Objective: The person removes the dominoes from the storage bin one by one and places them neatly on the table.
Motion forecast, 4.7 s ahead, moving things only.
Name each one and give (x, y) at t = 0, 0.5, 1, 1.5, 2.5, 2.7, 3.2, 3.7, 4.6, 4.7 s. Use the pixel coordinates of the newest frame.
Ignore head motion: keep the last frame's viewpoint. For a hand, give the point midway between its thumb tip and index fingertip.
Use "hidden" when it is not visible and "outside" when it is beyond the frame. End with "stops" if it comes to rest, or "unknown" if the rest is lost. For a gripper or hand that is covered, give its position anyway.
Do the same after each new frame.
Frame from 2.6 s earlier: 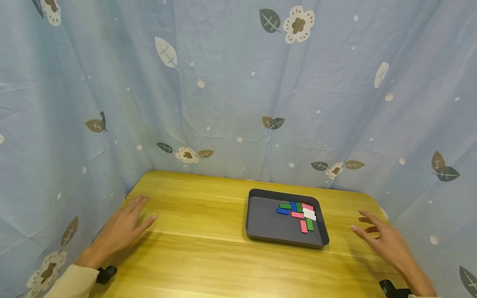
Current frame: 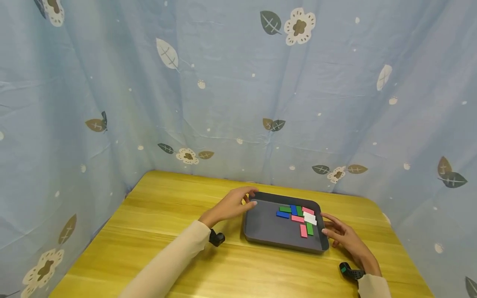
blue domino: (283, 214) (283, 214) (283, 214) (283, 214) (287, 221) (287, 222) (287, 220) (277, 209) (244, 198) (240, 198)
left hand: (256, 197) (276, 200) (284, 208) (282, 216) (285, 222) (285, 223) (284, 220) (276, 210) (241, 200) (238, 200)

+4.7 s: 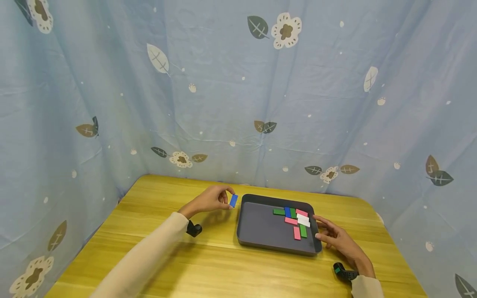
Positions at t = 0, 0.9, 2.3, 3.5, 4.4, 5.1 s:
blue domino: (233, 200) (204, 201) (172, 204) stops
left hand: (231, 202) (201, 203) (169, 204) (170, 201) (212, 191) (245, 194)

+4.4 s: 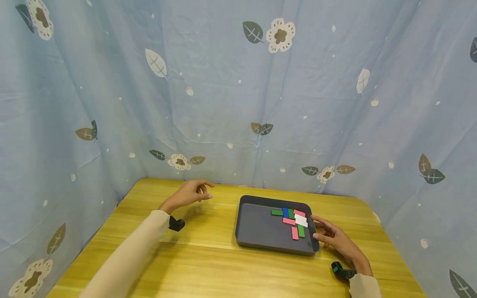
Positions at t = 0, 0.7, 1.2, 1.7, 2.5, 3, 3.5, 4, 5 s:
left hand: (210, 193) (243, 194) (259, 197) (271, 203) (276, 213) (277, 218) (277, 218) (277, 219) (272, 208)

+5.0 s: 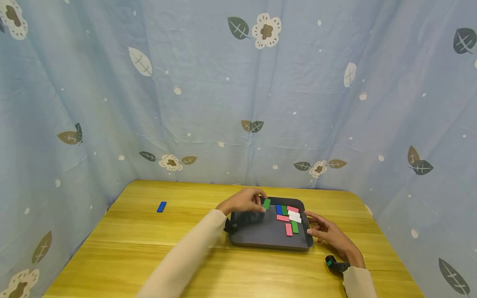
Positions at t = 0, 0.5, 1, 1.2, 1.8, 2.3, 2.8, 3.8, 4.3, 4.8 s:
green domino: (266, 204) (249, 200) (234, 196) (228, 196) (210, 198) (195, 203) (183, 204) (171, 208) stops
left hand: (264, 206) (247, 202) (231, 197) (225, 197) (206, 199) (192, 203) (180, 205) (167, 208) (168, 208) (181, 198)

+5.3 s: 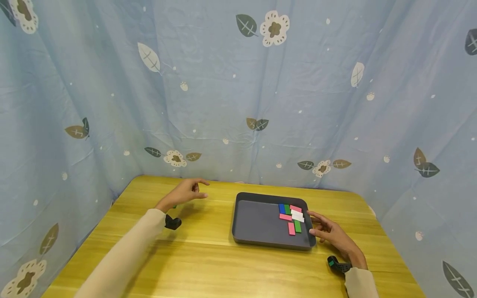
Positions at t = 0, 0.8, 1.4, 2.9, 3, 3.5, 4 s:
left hand: (207, 190) (244, 194) (265, 200) (284, 212) stops

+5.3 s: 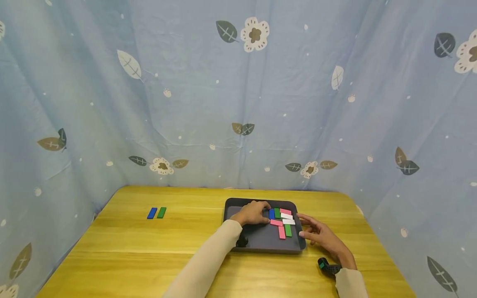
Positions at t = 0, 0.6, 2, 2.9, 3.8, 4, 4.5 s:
blue domino: (271, 214) (271, 215) (264, 208) (239, 202) (219, 199) (215, 202) (199, 204)
left hand: (268, 216) (268, 216) (262, 210) (238, 203) (217, 202) (212, 203) (197, 206)

